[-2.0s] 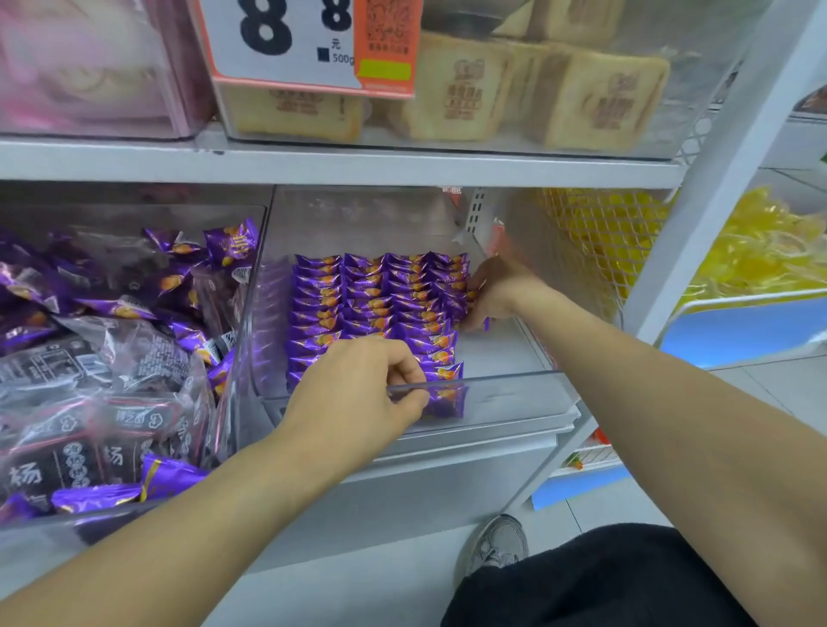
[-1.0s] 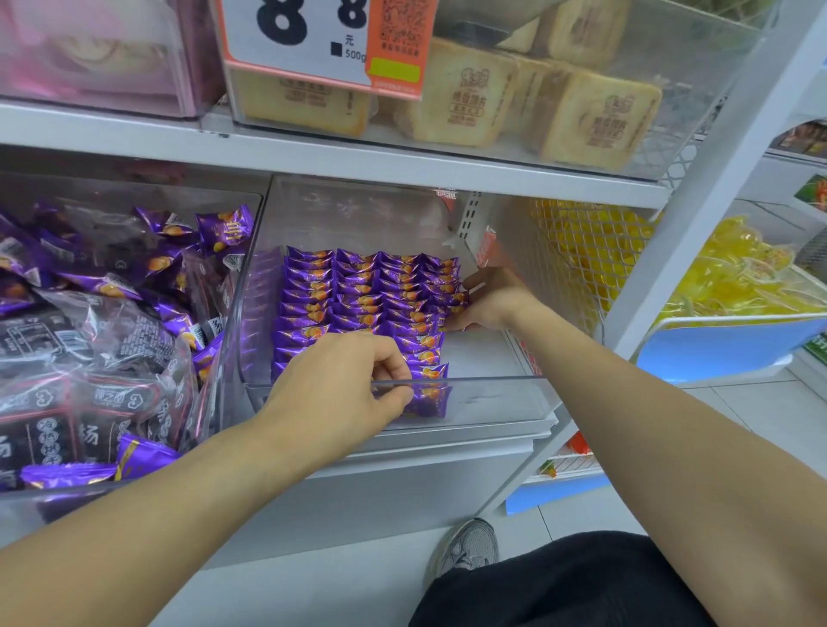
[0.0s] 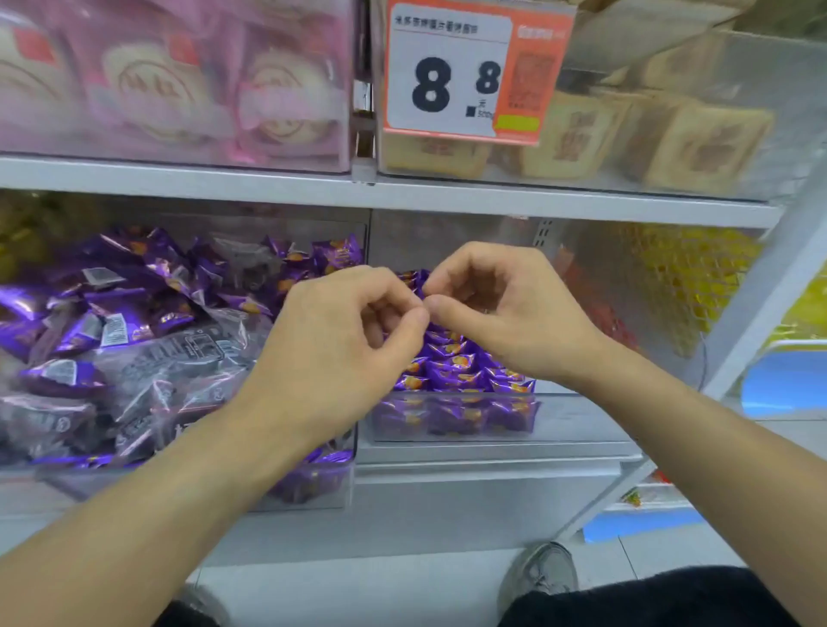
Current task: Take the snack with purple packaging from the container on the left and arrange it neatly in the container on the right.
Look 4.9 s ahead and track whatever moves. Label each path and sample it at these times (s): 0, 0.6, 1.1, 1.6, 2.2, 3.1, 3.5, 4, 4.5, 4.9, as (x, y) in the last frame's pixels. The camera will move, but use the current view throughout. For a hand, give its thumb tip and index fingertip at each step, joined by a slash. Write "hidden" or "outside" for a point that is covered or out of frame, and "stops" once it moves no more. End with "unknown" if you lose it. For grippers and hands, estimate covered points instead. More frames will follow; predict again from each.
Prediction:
purple snack packet: hidden (284, 323) (174, 304) (99, 321) (176, 305) (278, 301) (344, 283) (401, 278) (464, 315) (568, 293)
purple snack packet: hidden hidden hidden hidden (141, 301) (341, 269) (388, 259) (430, 262) (511, 296) (591, 292)
left hand: (419, 316)/(421, 326) (233, 363)/(231, 367) (225, 318)/(211, 297) (93, 299)/(152, 310) (189, 290)/(221, 302) (290, 277)/(310, 289) (341, 269)/(370, 287) (383, 242)/(429, 291) (465, 297)/(487, 326) (509, 407)/(501, 371)
right hand: (429, 302)/(431, 298) (291, 340)/(291, 308) (204, 294)/(210, 281) (231, 303)/(249, 298) (254, 298)/(232, 324) (376, 301)/(382, 296) (398, 319)/(402, 281) (427, 324)/(439, 302) (481, 368)/(470, 302) (552, 321)/(563, 281)

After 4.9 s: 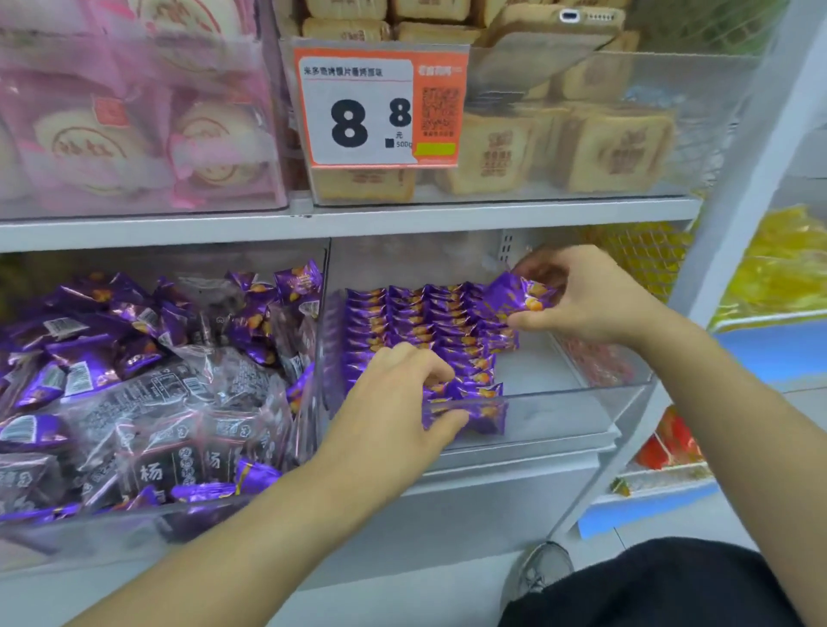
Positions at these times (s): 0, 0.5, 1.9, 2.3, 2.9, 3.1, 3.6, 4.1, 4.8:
purple snack packet: (514, 296) (506, 349) (506, 346) (506, 350) (511, 351) hidden hidden hidden hidden
purple snack packet: (521, 296) (509, 357) (510, 357) (511, 361) (517, 365) hidden hidden hidden hidden
purple snack packet: hidden hidden hidden hidden hidden hidden hidden (132, 309) outside
left hand: (467, 413)/(456, 378) (451, 408)/(445, 401) (451, 406)/(446, 398) (452, 405)/(447, 402) (447, 384)/(444, 376) (330, 350)/(329, 363) (122, 455)/(112, 399) (106, 412)/(104, 375) outside
right hand: (506, 324)/(512, 285) (520, 373)/(510, 341) (514, 364)/(524, 336) (513, 359)/(523, 342) (505, 305)/(505, 301) (401, 308)/(397, 308) (176, 357)/(174, 342) (128, 316)/(128, 304) (36, 379)/(86, 344)

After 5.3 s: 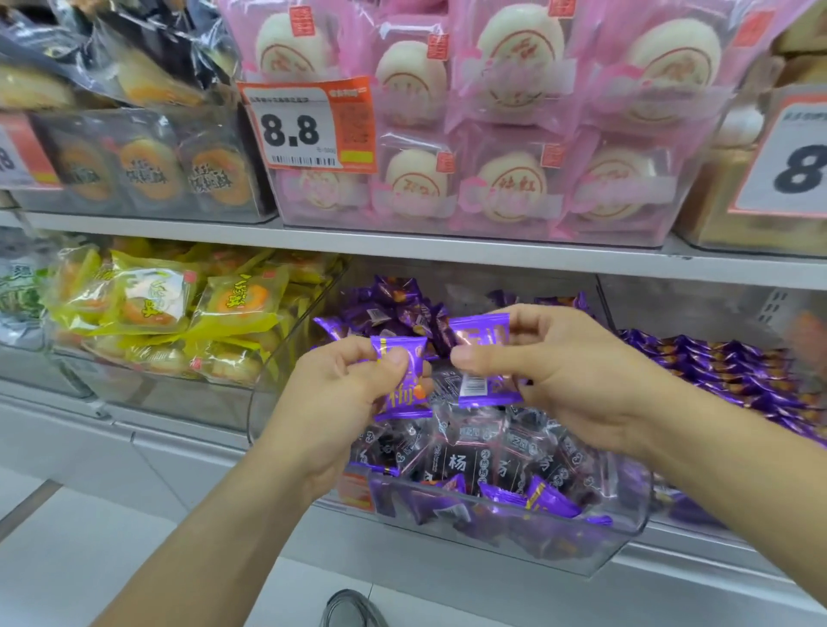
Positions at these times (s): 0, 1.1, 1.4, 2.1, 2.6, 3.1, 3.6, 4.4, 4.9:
purple snack packet: (402, 376) (596, 377) (582, 359) (743, 385) outside outside outside outside outside
purple snack packet: (483, 359) (626, 399) (604, 378) (754, 394) outside outside outside outside outside
left hand: (406, 356)/(410, 361) (593, 339)/(619, 354) (589, 352)/(585, 337) (746, 356)/(760, 343) outside (825, 513)/(814, 508) stops
right hand: (452, 368)/(457, 342) (609, 435)/(610, 350) (632, 410)/(625, 374) (779, 450)/(743, 374) outside outside outside outside outside

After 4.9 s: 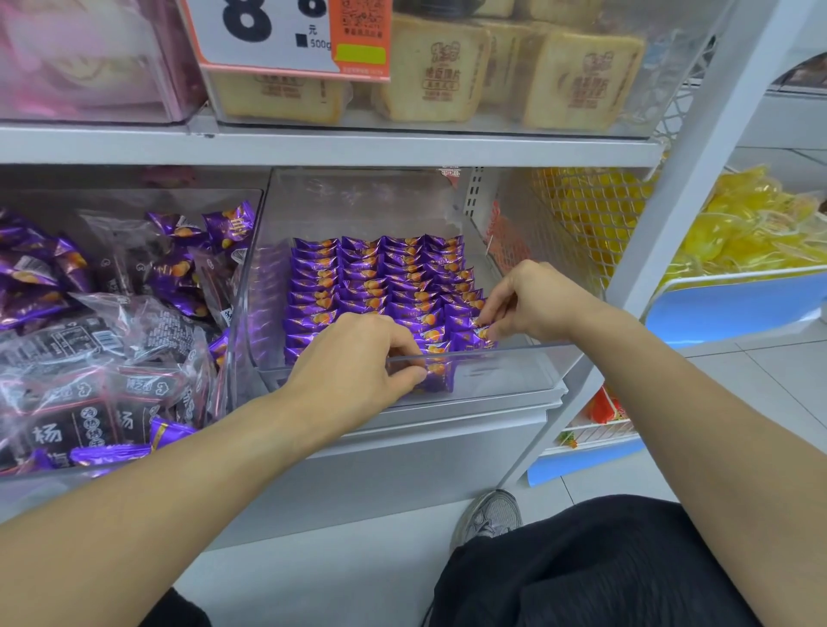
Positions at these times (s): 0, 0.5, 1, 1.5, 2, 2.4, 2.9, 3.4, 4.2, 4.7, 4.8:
purple snack packet: hidden hidden (19, 257) outside outside outside (86, 291) (172, 298) (266, 280) (445, 256) (500, 282)
purple snack packet: hidden hidden hidden hidden outside (79, 314) (209, 288) (267, 280) (281, 282) (441, 254) (494, 282)
left hand: (427, 368)/(423, 367) (247, 261)/(252, 274) (36, 359)/(35, 321) outside outside outside (117, 274)/(164, 307) (185, 274)/(230, 302) (282, 248)/(325, 263) (407, 331)/(400, 283) (416, 364)/(415, 325)
right hand: (485, 340)/(483, 327) (315, 278)/(315, 269) (5, 275)/(15, 247) outside outside (49, 291)/(65, 302) (140, 292)/(176, 277) (191, 302)/(246, 282) (251, 356)/(307, 276) (445, 298)/(450, 249) (491, 318)/(501, 273)

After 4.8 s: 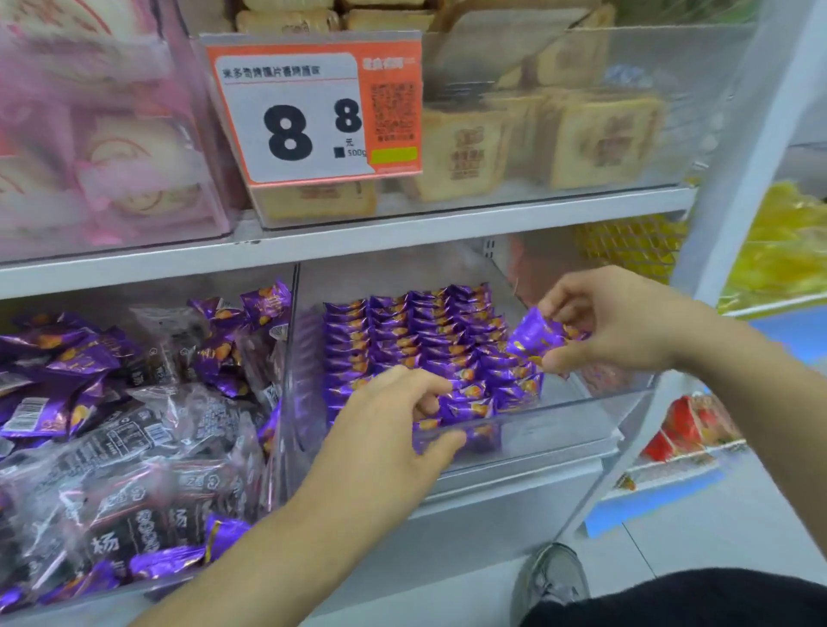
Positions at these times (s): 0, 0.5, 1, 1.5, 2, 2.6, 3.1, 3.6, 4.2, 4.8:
purple snack packet: (540, 336) (526, 389) (520, 397) (514, 394) hidden hidden hidden hidden hidden hidden
purple snack packet: (534, 336) (528, 397) (517, 421) (511, 420) hidden hidden hidden hidden hidden hidden
purple snack packet: hidden hidden hidden hidden hidden outside outside outside (35, 431) (210, 386)
purple snack packet: hidden hidden hidden hidden hidden hidden (1, 397) (40, 394) (141, 431) (310, 361)
left hand: (466, 433)/(460, 391) (475, 428)/(473, 429) (474, 427)/(474, 423) (472, 425)/(472, 425) (204, 409)/(196, 409) outside outside outside (18, 396)/(70, 394) (207, 367)/(212, 340)
right hand: (536, 375)/(539, 326) (554, 405)/(534, 387) (545, 399)/(550, 393) (516, 395)/(546, 388) (276, 430)/(280, 425) (50, 430)/(71, 382) (69, 404)/(32, 396) (33, 375)/(46, 385) (142, 422)/(121, 425) (297, 385)/(306, 342)

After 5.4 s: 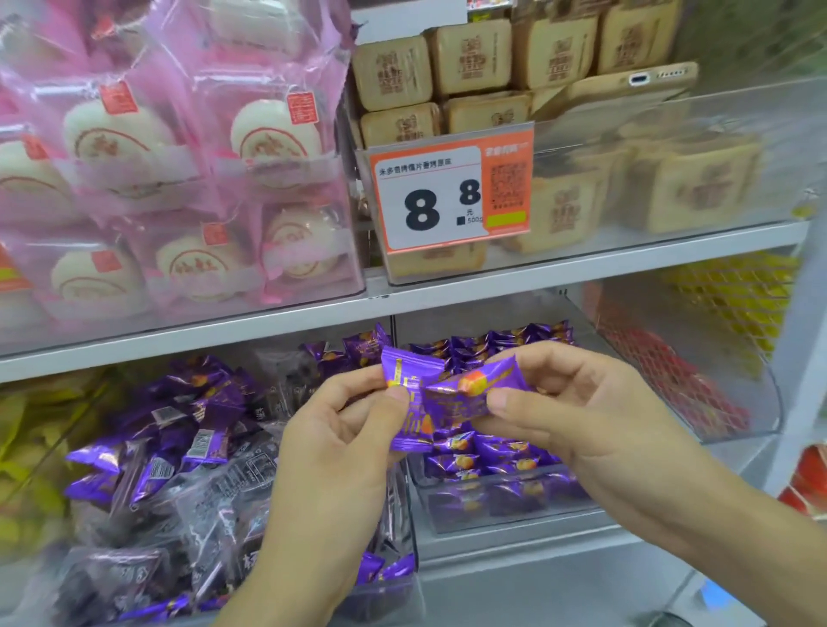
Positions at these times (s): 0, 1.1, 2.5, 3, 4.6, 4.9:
purple snack packet: (411, 398) (497, 394) (571, 324) (575, 327) (571, 334) (580, 340)
purple snack packet: (474, 392) (508, 398) (578, 323) (581, 330) (578, 339) (588, 346)
left hand: (404, 391)/(408, 373) (524, 387)/(511, 367) (586, 470)/(574, 466) (585, 461)/(577, 464) (574, 460)/(571, 469) (566, 435)/(571, 443)
right hand: (482, 418)/(480, 383) (520, 413)/(505, 362) (584, 326)/(574, 307) (581, 329)/(586, 318) (580, 342)/(588, 329) (579, 319)/(577, 316)

